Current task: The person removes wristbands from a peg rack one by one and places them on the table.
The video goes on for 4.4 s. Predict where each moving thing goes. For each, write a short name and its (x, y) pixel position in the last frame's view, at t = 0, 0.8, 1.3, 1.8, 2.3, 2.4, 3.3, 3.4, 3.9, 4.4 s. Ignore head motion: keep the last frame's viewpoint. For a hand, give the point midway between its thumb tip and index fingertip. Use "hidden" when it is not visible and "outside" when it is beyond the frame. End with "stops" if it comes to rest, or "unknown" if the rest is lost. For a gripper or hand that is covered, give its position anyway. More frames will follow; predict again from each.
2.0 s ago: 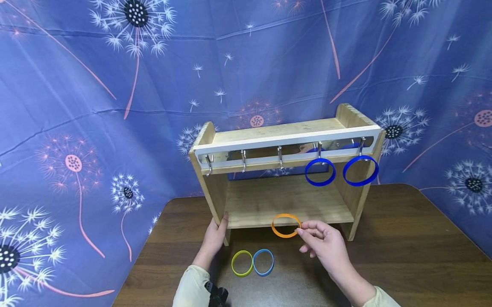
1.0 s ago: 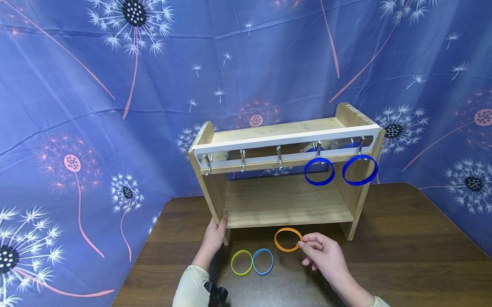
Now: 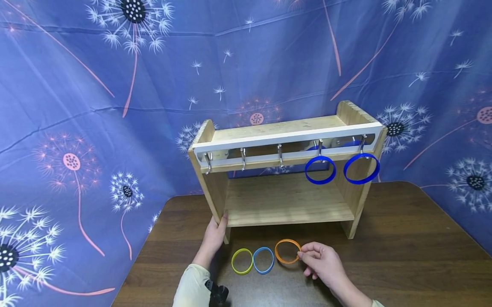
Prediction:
orange wristband: (288, 252) (286, 261) stops
right hand: (305, 256) (302, 263) (302, 266) (302, 267) (303, 261) (303, 258) (315, 222) (317, 218) (328, 200) (331, 190)

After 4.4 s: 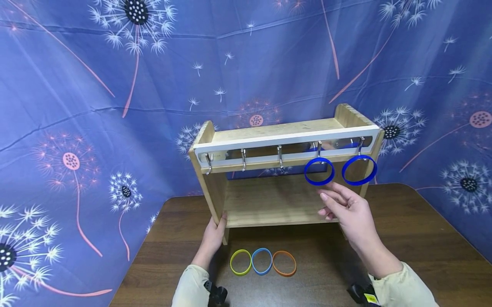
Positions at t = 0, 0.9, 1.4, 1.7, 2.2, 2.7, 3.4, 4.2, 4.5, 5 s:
dark blue wristband: (319, 171) (318, 173) (319, 174) (321, 174) (321, 177) (318, 187) (316, 201) (318, 212) (319, 219) (318, 228)
right hand: (330, 190) (331, 190) (333, 190) (337, 188) (341, 189) (338, 199) (336, 211) (338, 223) (338, 230) (337, 239)

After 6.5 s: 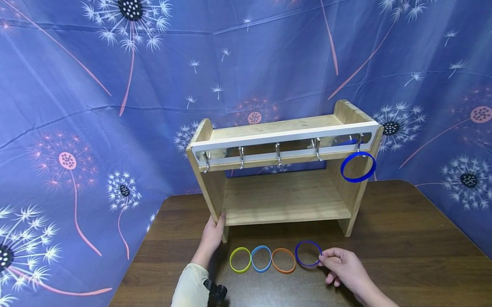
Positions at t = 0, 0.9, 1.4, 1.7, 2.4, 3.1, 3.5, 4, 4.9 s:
right hand: (326, 260) (326, 266) (328, 265) (332, 255) (343, 231) (358, 205) (364, 193) (367, 184) (375, 183)

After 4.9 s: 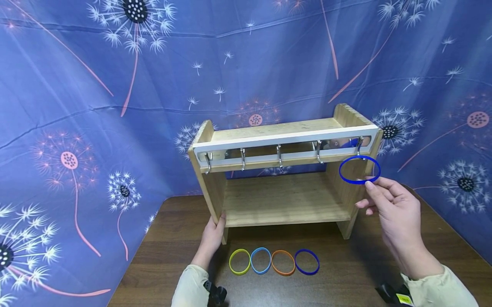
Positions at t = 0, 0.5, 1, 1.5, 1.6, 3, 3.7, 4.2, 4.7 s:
dark blue wristband: (359, 170) (363, 170) (363, 174) (358, 183) (356, 185) (345, 209) (343, 224) (339, 235) (335, 245)
right hand: (375, 185) (379, 184) (381, 187) (375, 196) (374, 197) (364, 220) (362, 235) (358, 245) (355, 253)

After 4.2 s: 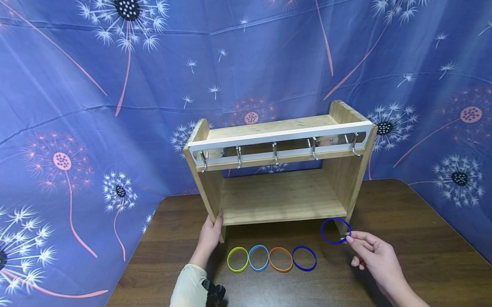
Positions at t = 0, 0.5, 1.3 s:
dark blue wristband: (336, 231) (332, 241) (329, 257)
right hand: (354, 241) (351, 249) (346, 262)

